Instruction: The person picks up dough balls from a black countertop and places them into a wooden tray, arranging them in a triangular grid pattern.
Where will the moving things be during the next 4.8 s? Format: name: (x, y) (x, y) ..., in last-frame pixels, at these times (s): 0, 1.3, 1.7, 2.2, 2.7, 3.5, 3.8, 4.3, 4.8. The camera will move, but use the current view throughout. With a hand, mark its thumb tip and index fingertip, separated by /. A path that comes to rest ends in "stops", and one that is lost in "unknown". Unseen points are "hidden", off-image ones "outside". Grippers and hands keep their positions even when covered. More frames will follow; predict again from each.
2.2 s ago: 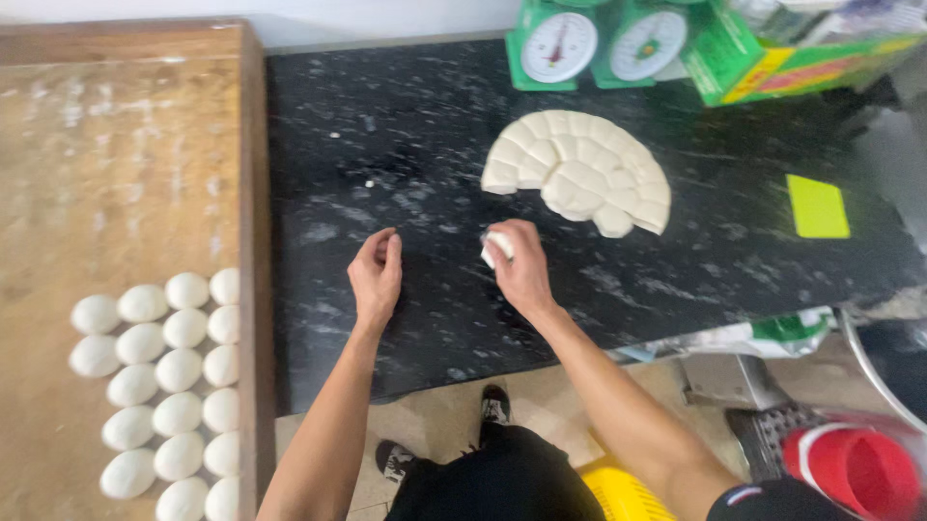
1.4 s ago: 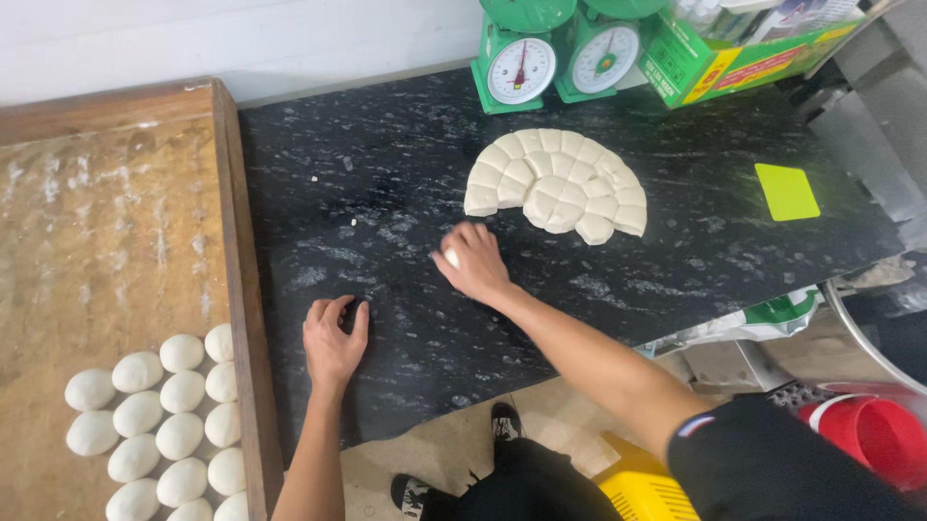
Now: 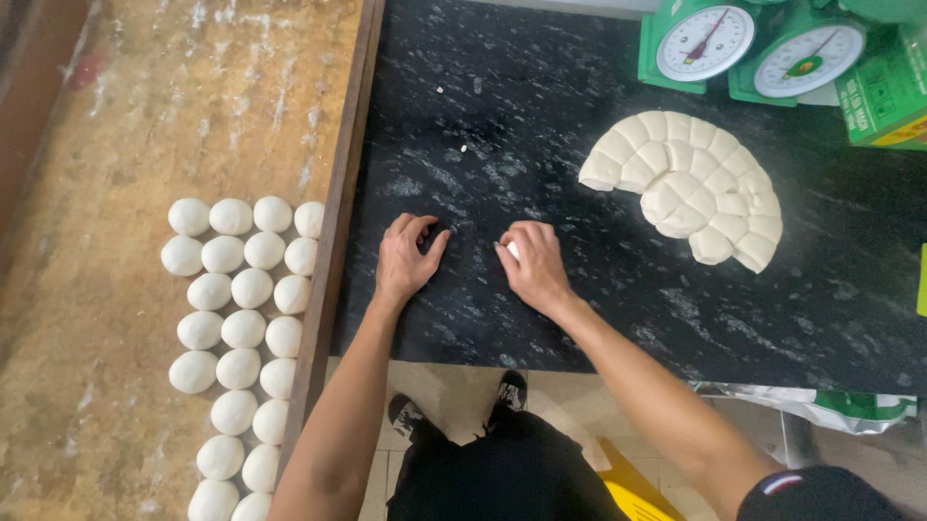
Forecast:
white dough ball: (516, 250) (362, 209) (128, 202) (130, 227) stops
white dough ball: (710, 246) (710, 246) (707, 244) (703, 242) (700, 240) (514, 254) (495, 209) (498, 209) (509, 191)
left hand: (446, 233)/(434, 220) (227, 235)/(230, 223) (158, 264)/(167, 249) (329, 202)/(340, 191) (573, 232)/(575, 229) (413, 206)/(406, 195) (423, 221)/(413, 210) stops
right hand: (497, 249)/(506, 241) (373, 227)/(367, 187) (149, 211)/(120, 158) (413, 155)/(410, 153) (708, 240)/(706, 253) (505, 256)/(514, 240) (469, 205)/(493, 201) (473, 196)/(494, 198) (481, 187)/(500, 186)

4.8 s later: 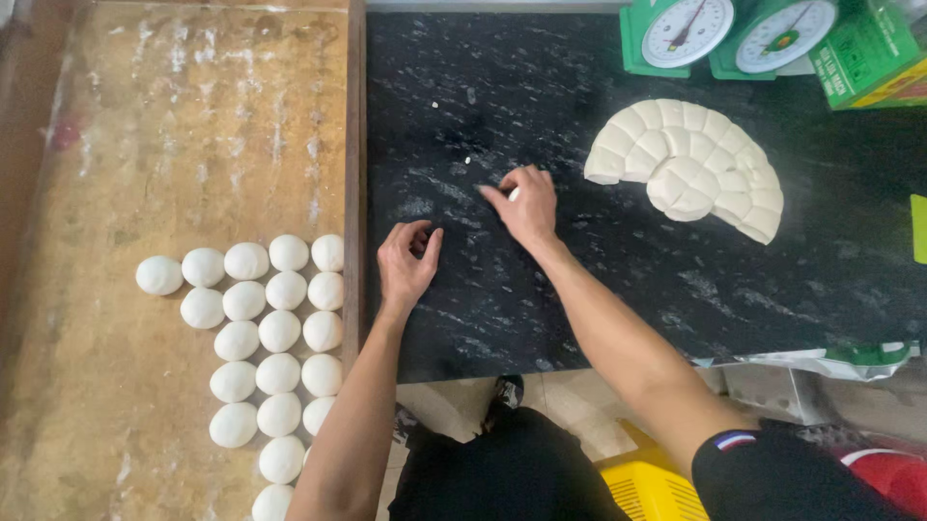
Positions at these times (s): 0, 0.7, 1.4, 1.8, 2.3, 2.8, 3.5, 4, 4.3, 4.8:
white dough ball: (516, 194) (517, 244) (498, 227) (151, 309) (125, 324) stops
white dough ball: (690, 207) (690, 207) (690, 207) (690, 207) (690, 207) (647, 191) (635, 232) (523, 204) (528, 262) (524, 258)
left hand: (438, 231)/(427, 222) (438, 234)/(425, 222) (357, 229)/(349, 210) (146, 349)/(132, 337) (239, 269)/(241, 253) (472, 227)/(467, 216) (483, 238)/(471, 224) (440, 241)/(430, 226) stops
right hand: (484, 193)/(503, 190) (501, 246)/(508, 236) (491, 238)/(497, 206) (169, 317)/(125, 282) (284, 215)/(268, 187) (648, 197)/(658, 203) (619, 225)/(647, 227) (491, 200)/(511, 196) (514, 260)/(526, 248) (505, 257)/(518, 248)

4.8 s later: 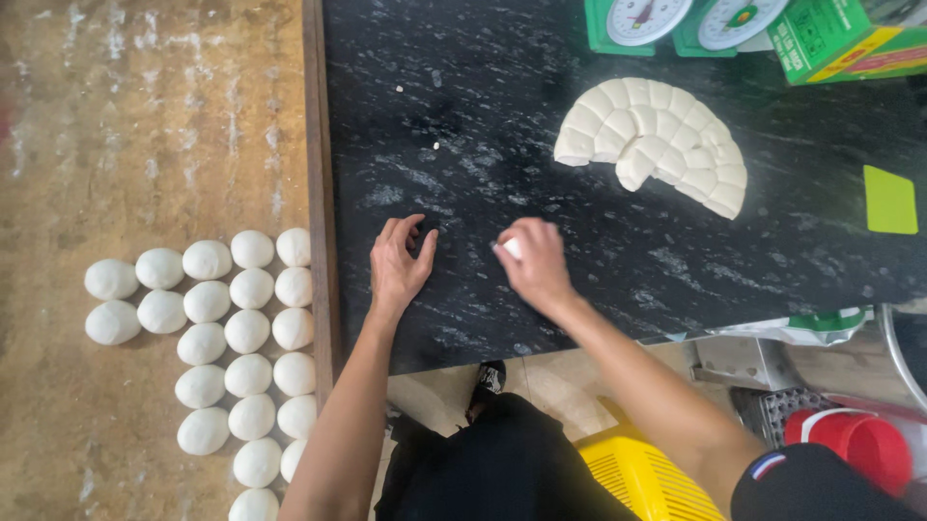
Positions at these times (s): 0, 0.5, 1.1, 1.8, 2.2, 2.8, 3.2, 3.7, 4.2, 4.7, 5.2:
white dough ball: (514, 247) (509, 241) (530, 211) (99, 381) (136, 363) stops
white dough ball: (633, 169) (633, 169) (633, 169) (633, 169) (633, 169) (619, 171) (593, 208) (508, 199) (514, 195) (510, 191) (517, 186)
left hand: (434, 234)/(422, 216) (435, 234)/(421, 216) (412, 225)/(396, 205) (75, 403)/(70, 384) (267, 248)/(276, 230) (487, 222)/(473, 208) (481, 223)/(467, 209) (422, 234)/(413, 220) (428, 232)/(414, 219) stops
right hand: (496, 246)/(508, 237) (494, 238)/(505, 229) (523, 219)/(539, 188) (150, 364)/(70, 332) (378, 200)/(379, 180) (625, 150)/(635, 173) (580, 189)/(597, 193) (475, 186)/(500, 182) (476, 189)/(496, 185) (485, 179)/(500, 180) (497, 173)/(508, 172)

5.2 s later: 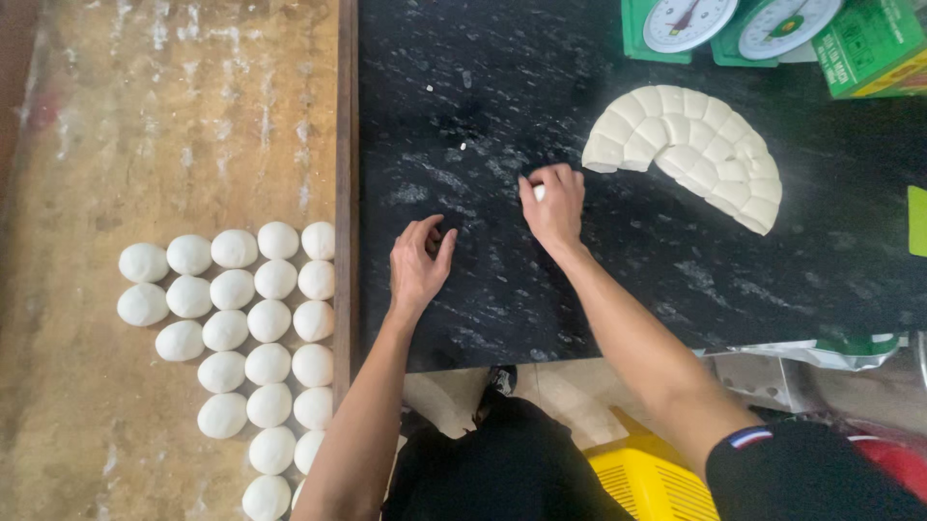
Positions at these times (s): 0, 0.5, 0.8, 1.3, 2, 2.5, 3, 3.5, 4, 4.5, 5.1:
white dough ball: (540, 192) (560, 189) (542, 222) (205, 244) (73, 267) stops
white dough ball: (601, 155) (601, 155) (601, 155) (601, 155) (601, 155) (601, 155) (586, 169) (535, 218) (538, 249) (533, 252) (539, 218)
left hand: (453, 232)/(440, 218) (457, 235)/(442, 218) (433, 236)/(422, 217) (169, 272)/(159, 257) (272, 230)/(263, 214) (449, 226)/(442, 211) (470, 238)/(456, 218) (432, 236)/(422, 219) (437, 238)/(424, 219) (441, 237)/(429, 217) (441, 235)/(433, 220)
right hand: (520, 179)/(531, 179) (536, 180)/(550, 179) (528, 230)/(551, 200) (236, 254)/(216, 209) (301, 159)/(295, 146) (580, 175)/(582, 183) (578, 154)/(591, 152) (510, 214)/(525, 207) (521, 248)/(535, 235) (517, 254)/(528, 244) (521, 213)/(534, 207)

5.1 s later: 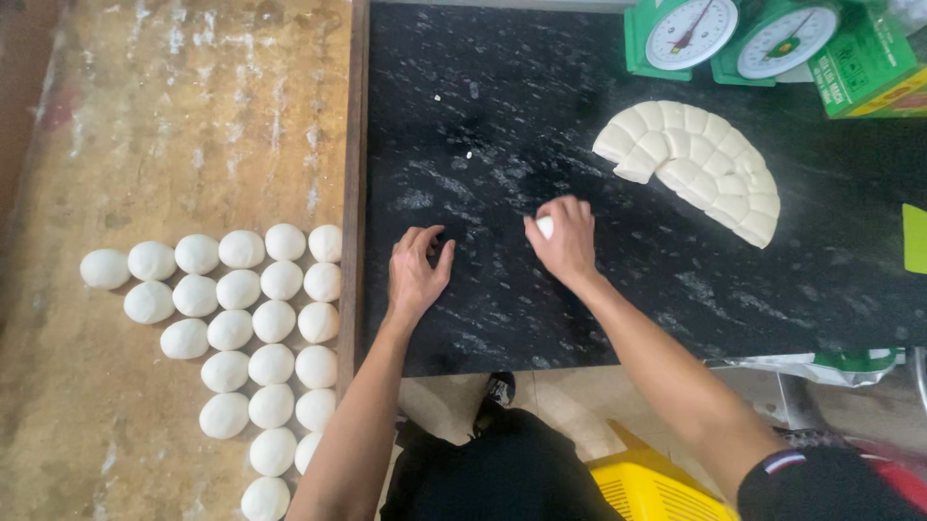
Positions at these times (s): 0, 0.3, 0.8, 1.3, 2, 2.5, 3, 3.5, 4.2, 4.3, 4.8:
white dough ball: (546, 227) (517, 246) (539, 231) (326, 236) (31, 275) stops
white dough ball: (636, 166) (636, 166) (636, 166) (636, 166) (636, 166) (636, 166) (627, 163) (597, 223) (539, 267) (552, 234) (552, 246)
left hand: (450, 243)/(441, 228) (450, 245)/(440, 228) (445, 241)/(430, 219) (231, 249)/(225, 234) (165, 273)/(166, 258) (432, 208)/(435, 197) (505, 234)/(492, 220) (498, 233)/(484, 217) (454, 240)/(444, 227) stops
right hand: (527, 222)/(540, 217) (499, 247)/(506, 240) (517, 234)/(533, 218) (350, 247)/(340, 206) (107, 239)/(70, 176) (509, 165)/(510, 165) (610, 139)/(625, 149) (577, 222)/(613, 208) (516, 272)/(525, 262) (529, 231)/(544, 228) (527, 246)/(539, 239)

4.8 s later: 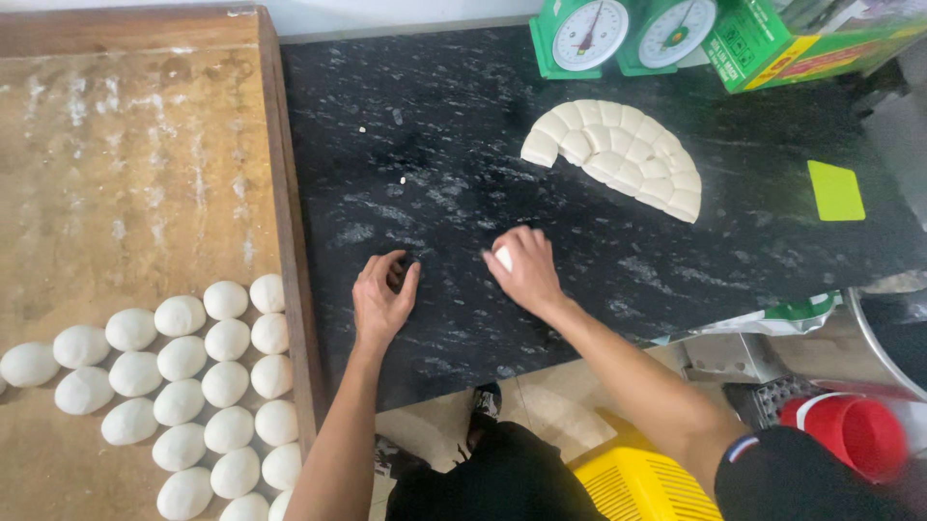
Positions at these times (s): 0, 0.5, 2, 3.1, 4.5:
white dough ball: (504, 258) (495, 251) outside hidden hidden
white dough ball: (684, 205) (684, 205) (684, 205) (684, 205) (496, 228)
left hand: (415, 265)/(403, 253) (412, 266)/(399, 255) (59, 376)/(56, 362) (442, 219)/(450, 210) (404, 278)/(386, 259)
right hand: (485, 258)/(495, 250) (477, 251)/(488, 242) (77, 341)/(32, 299) (521, 182)/(517, 181) (459, 215)/(488, 209)

